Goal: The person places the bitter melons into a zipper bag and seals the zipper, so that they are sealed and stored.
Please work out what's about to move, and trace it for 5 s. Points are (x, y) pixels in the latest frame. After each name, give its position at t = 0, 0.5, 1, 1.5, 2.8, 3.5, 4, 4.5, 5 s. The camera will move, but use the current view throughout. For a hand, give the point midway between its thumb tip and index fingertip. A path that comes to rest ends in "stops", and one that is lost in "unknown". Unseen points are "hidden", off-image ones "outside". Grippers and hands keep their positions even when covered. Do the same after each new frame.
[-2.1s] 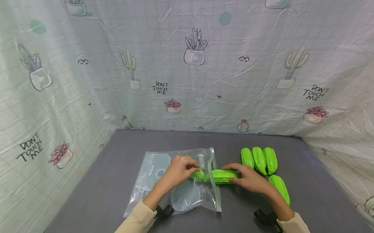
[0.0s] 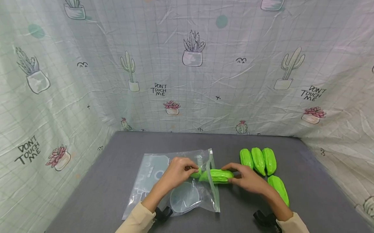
green bitter melon: (191, 173) (190, 172) (187, 171) (182, 167) (179, 165) stops
green bitter melon: (217, 177) (216, 175) (212, 175) (209, 176) (206, 178) (200, 180) (198, 182) stops
right hand: (223, 175) (223, 174) (219, 175) (216, 177) (213, 179) (212, 182) (215, 179) (240, 163) (264, 165)

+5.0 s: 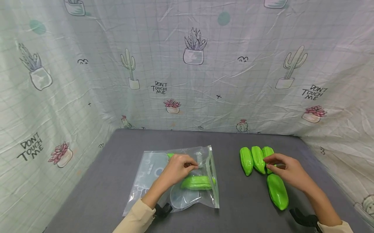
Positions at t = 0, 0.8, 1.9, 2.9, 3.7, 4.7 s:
green bitter melon: (278, 191) (277, 191) (259, 176) (236, 176) (232, 180) (229, 182)
right hand: (264, 164) (270, 176) (258, 163) (241, 173) (239, 179) (235, 180)

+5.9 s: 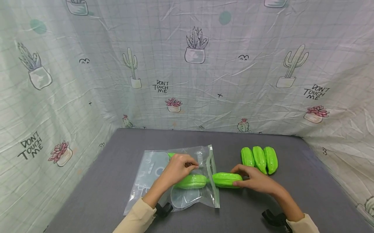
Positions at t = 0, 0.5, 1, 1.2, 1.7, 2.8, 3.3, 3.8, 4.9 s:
green bitter melon: (191, 181) (189, 181) (187, 181) (187, 181) (185, 181) (181, 181) (180, 181) stops
green bitter melon: (226, 180) (223, 181) (221, 181) (220, 181) (218, 180) (213, 179) (210, 179) (208, 181) (200, 186)
right hand: (231, 180) (229, 180) (226, 181) (226, 181) (225, 180) (223, 178) (222, 178) (221, 181) (217, 186)

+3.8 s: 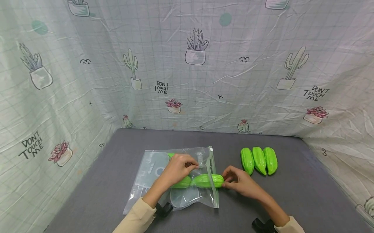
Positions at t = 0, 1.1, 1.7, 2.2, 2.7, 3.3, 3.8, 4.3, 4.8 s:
green bitter melon: (208, 181) (200, 186) stops
right hand: (221, 181) (217, 186) (218, 185) (230, 175) (250, 162) (273, 156) (273, 159) (273, 159) (275, 155)

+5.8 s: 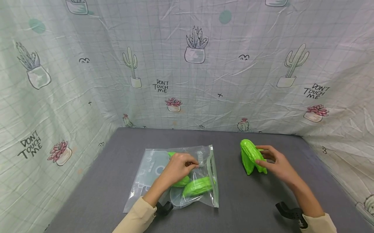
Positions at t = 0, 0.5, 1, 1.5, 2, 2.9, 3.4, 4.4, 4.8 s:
green bitter melon: (199, 186) (199, 186) (199, 186) (199, 186) (198, 187) (196, 185) (194, 184) stops
green bitter melon: (252, 153) (241, 159) (232, 172) (232, 181) (232, 185) (226, 183) (222, 181) (220, 179) (217, 179)
right hand: (255, 153) (244, 160) (234, 172) (235, 179) (234, 184) (228, 182) (226, 181) stops

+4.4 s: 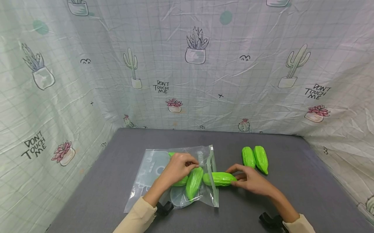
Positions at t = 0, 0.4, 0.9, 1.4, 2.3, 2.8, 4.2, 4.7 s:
green bitter melon: (179, 162) (177, 162) (177, 162) (174, 161) (171, 161) (170, 160) (165, 162) (163, 162)
green bitter melon: (175, 180) (172, 179) (170, 179) (166, 179) (163, 179) (162, 179) (157, 182) (154, 183)
green bitter melon: (194, 183) (193, 183) (192, 183) (189, 183) (186, 184) (184, 185) (176, 189) (173, 190)
green bitter melon: (220, 179) (218, 180) (217, 180) (213, 179) (210, 178) (208, 178) (199, 178) (195, 179)
right hand: (227, 179) (226, 180) (226, 180) (226, 180) (224, 178) (223, 178) (217, 182) (214, 186)

